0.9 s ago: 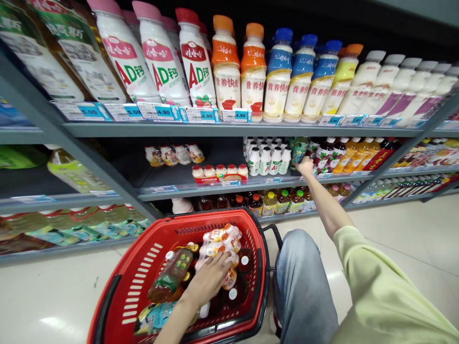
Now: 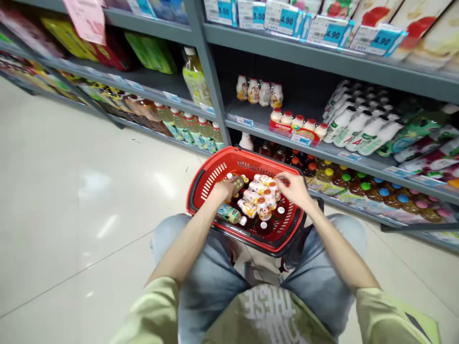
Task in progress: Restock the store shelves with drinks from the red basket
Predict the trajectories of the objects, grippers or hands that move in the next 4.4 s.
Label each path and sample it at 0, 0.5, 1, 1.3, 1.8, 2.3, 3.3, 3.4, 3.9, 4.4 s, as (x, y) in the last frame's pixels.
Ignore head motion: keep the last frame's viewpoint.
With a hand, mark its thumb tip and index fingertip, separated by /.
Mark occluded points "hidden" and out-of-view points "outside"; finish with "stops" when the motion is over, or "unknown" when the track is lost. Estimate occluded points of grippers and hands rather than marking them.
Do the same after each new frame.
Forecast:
green-label tea bottle with white cap: (229, 213) (228, 209) (241, 197) (234, 180) (236, 178) (230, 184) (224, 182) (225, 182) (226, 181) (213, 185)
left hand: (233, 202)/(238, 195) (231, 223)/(239, 216) (240, 204)/(243, 197) (242, 164)/(229, 172) (242, 156)/(233, 172) (248, 163)/(249, 167) (239, 161)/(239, 162) (239, 162)/(239, 163) (239, 161)/(240, 162) (243, 157)/(238, 165)
right hand: (279, 181)/(276, 180) (252, 215)/(253, 216) (242, 224)/(246, 194) (245, 213)/(252, 191) (267, 190)/(255, 196) (261, 203)/(257, 210) (266, 193)/(271, 183) (267, 194)/(271, 184) (263, 194)/(271, 180) (258, 202)/(259, 193)

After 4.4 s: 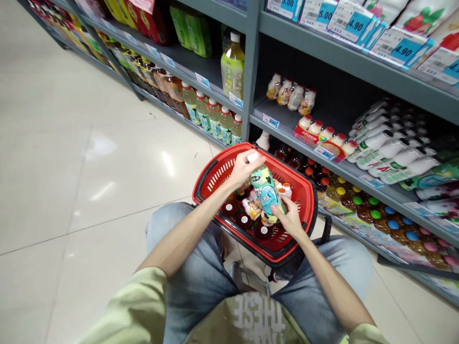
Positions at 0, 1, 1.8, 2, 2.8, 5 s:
green-label tea bottle with white cap: (265, 188) (292, 187) (297, 200) (328, 205) outside (454, 184)
left hand: (268, 158)/(259, 165) (278, 202)/(283, 184) (283, 210)/(289, 190) (278, 211)/(284, 197) (266, 211)/(274, 207) (252, 188)/(255, 184)
right hand: (269, 207)/(271, 198) (302, 182)/(305, 177) (316, 195)/(318, 189) (342, 195)/(345, 188) outside (441, 180)/(448, 168)

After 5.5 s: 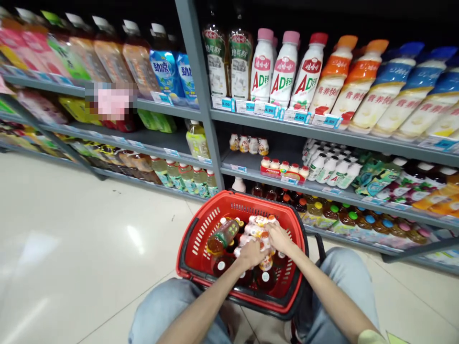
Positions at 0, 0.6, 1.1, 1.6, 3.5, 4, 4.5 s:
four-pack of small white and yellow yogurt drinks: (255, 245) (259, 243) (262, 249) (258, 251) (267, 229) (267, 232) (274, 229)
four-pack of small white and yellow yogurt drinks: (260, 226) (262, 226) (264, 233) (257, 233) (248, 202) (244, 203) (270, 229)
left hand: (269, 248)/(259, 245) (269, 234)/(262, 241) (254, 225)/(246, 236) unknown
right hand: (271, 232)/(262, 227) (258, 267)/(267, 234) (270, 219)/(268, 227) (273, 225)/(270, 221) (287, 214)/(286, 217) (270, 231)/(265, 225) (281, 218)/(266, 230)

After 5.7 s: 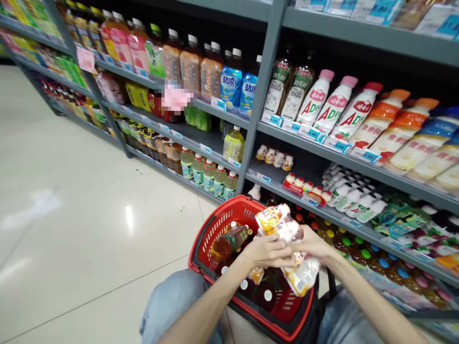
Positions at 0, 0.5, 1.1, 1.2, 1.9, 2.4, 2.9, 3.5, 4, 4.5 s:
four-pack of small white and yellow yogurt drinks: (298, 266) (275, 167) (274, 156) (274, 156) (278, 168) (269, 161) (270, 159) (270, 160) (270, 159) (273, 162)
four-pack of small white and yellow yogurt drinks: (276, 227) (251, 244) (251, 248) (251, 248) (251, 247) (253, 244) (254, 242) (253, 244) (257, 234) (258, 245)
left hand: (289, 255)/(291, 267) (283, 248)/(287, 247) (283, 254)/(284, 253) (282, 254)/(284, 254) (278, 254)/(279, 254) (276, 257)/(278, 253) (274, 257)/(277, 252) (275, 257)/(277, 253) (262, 246)/(264, 246) (245, 229)/(244, 229)
right hand: (284, 248)/(284, 240) (283, 181)/(285, 166) (276, 163)/(280, 152) (275, 164)/(278, 152) (268, 169)/(272, 160) (274, 168)/(270, 154) (274, 165)/(272, 152) (274, 165)/(272, 152) (272, 168)/(273, 152) (277, 232)/(278, 235)

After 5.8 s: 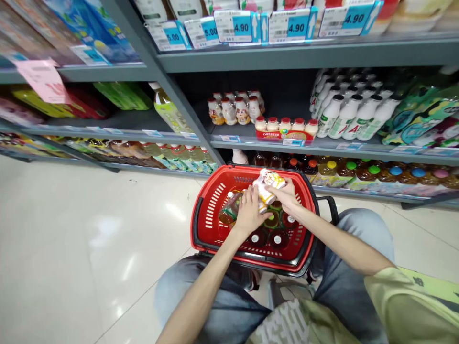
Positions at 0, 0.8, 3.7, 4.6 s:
four-pack of small white and yellow yogurt drinks: (268, 188) (231, 189) (264, 190) (244, 190)
left hand: (269, 213)/(257, 185) (235, 191)/(235, 181) (272, 213)/(261, 195) (245, 189)/(245, 169)
right hand: (266, 186)/(279, 179) (267, 191)/(260, 191) unknown

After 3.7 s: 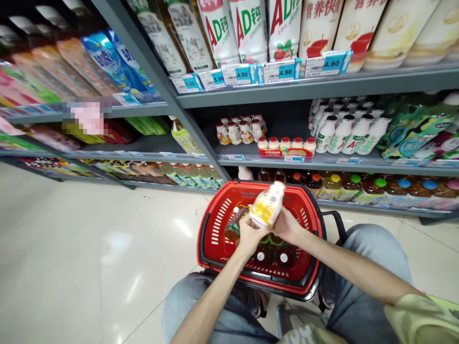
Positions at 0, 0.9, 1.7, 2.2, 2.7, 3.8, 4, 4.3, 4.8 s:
four-pack of small white and yellow yogurt drinks: (267, 205) (249, 205) (207, 138) (211, 135) (217, 132) (233, 149) (230, 148) (237, 145) (237, 145)
left hand: (276, 229)/(265, 211) (248, 206)/(249, 186) (264, 209)/(265, 199) (263, 213)/(267, 206) (263, 215)/(266, 210) (263, 216)/(267, 209) (263, 217)/(266, 211) stops

